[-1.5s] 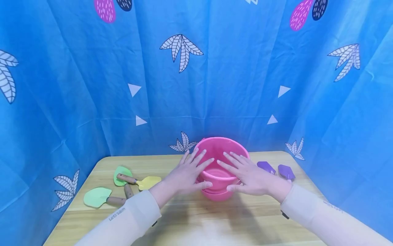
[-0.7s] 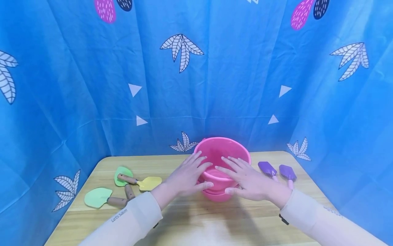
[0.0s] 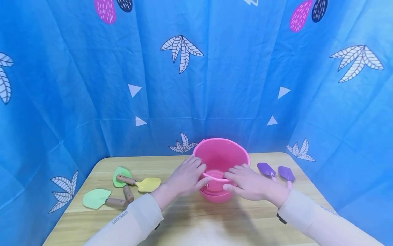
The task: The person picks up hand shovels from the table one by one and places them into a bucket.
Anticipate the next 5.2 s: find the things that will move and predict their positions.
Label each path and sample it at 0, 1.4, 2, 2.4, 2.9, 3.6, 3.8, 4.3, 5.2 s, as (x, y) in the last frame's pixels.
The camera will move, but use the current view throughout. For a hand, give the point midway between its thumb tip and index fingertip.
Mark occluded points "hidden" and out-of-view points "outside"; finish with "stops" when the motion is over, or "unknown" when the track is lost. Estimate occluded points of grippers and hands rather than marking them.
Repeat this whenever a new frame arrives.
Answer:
pink plastic bucket: (219, 169) (216, 170) (212, 172) (209, 174) (209, 175) (207, 176) (206, 177) (205, 180) (204, 180)
left hand: (206, 178) (204, 181) (201, 184) (198, 187) (198, 188) (197, 190) (196, 191) (194, 195) (194, 197)
right hand: (220, 185) (219, 186) (217, 188) (217, 191) (216, 191) (215, 193) (215, 195) (214, 198) (213, 199)

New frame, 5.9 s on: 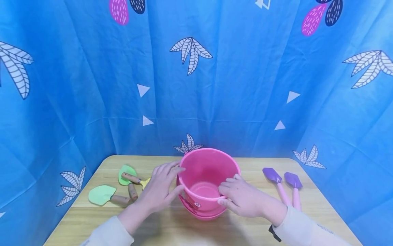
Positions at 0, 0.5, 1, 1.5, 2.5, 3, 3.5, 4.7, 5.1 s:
left hand: (182, 177) (157, 168) (140, 167) (134, 168) (131, 175) stops

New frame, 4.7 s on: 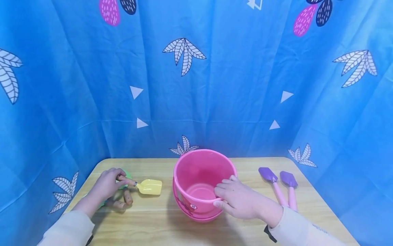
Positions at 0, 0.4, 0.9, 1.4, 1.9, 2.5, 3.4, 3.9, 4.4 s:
yellow shovel with wooden handle: (140, 185) (140, 184) (142, 181) (146, 180) (150, 180) (155, 177) (157, 161) (157, 158) (155, 153)
left hand: (124, 181) (124, 180) (128, 174) (136, 171) (143, 171) (149, 169) (152, 147) (151, 141) (147, 134)

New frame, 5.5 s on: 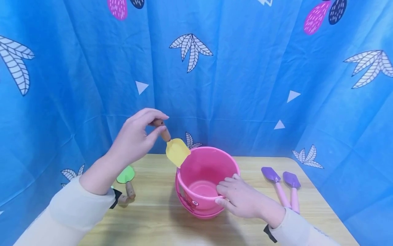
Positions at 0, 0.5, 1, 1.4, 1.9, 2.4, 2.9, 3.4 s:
yellow shovel with wooden handle: (171, 143) (178, 150) (187, 162) (191, 168) (197, 176) (202, 181) (204, 185) (206, 187)
left hand: (162, 125) (171, 133) (183, 145) (188, 153) (195, 163) (200, 168) (205, 172) (208, 176)

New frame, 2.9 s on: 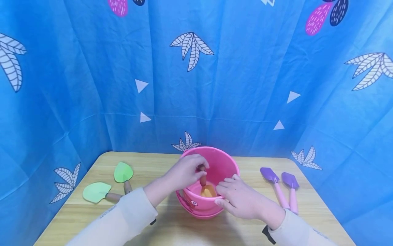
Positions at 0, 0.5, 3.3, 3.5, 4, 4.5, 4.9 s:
left hand: (205, 173) (208, 177) (199, 179) (196, 183) (196, 182) (203, 173) (209, 164)

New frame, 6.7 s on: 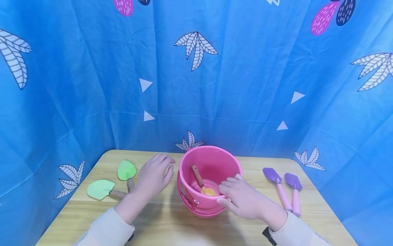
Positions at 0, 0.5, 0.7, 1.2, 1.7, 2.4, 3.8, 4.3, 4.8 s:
pale green shovel with wooden handle: (107, 192) (107, 192) (107, 192) (107, 192) (107, 192) (107, 188) (109, 187) (116, 189) (140, 186)
left hand: (172, 165) (152, 172) (147, 175) (134, 187) (130, 194) (124, 203) (127, 198) (131, 196) (139, 193)

